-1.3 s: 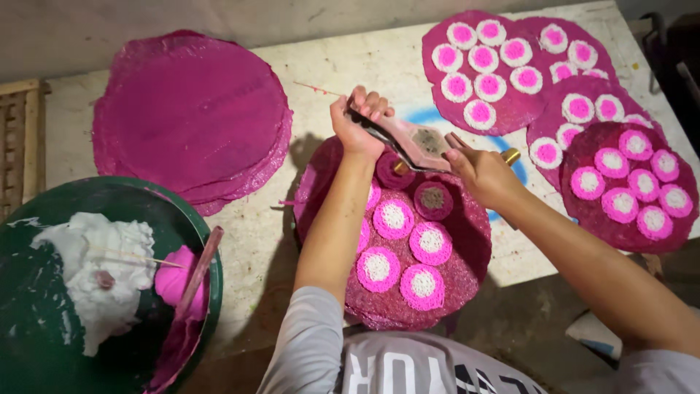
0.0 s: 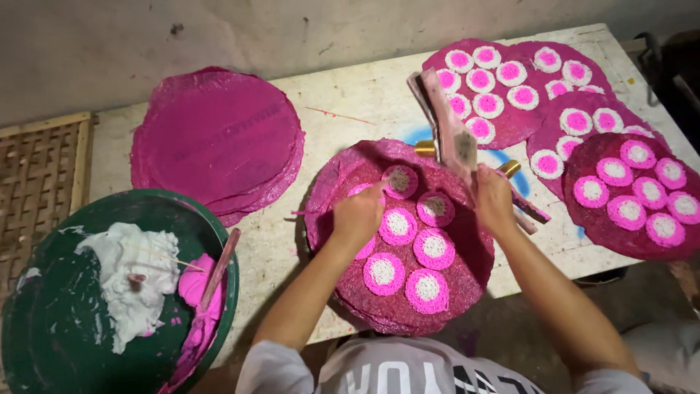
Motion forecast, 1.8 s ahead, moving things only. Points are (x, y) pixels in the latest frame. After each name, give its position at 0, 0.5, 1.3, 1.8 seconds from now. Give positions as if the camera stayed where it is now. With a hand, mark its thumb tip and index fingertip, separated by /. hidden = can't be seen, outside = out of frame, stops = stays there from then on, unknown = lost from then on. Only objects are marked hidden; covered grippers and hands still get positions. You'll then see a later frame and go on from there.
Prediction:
wooden dough press with brass nozzle: (453, 140) (269, 144) (249, 170) (249, 170)
round magenta mat with pink-rimmed white crackers: (407, 239) (407, 239) (417, 238) (439, 251)
left hand: (382, 199)/(387, 171) (285, 159)/(276, 154) (332, 230)/(330, 218) (354, 227)/(349, 224)
right hand: (484, 166)/(475, 192) (470, 234)/(468, 211) (488, 226)/(496, 220) (493, 224)/(498, 221)

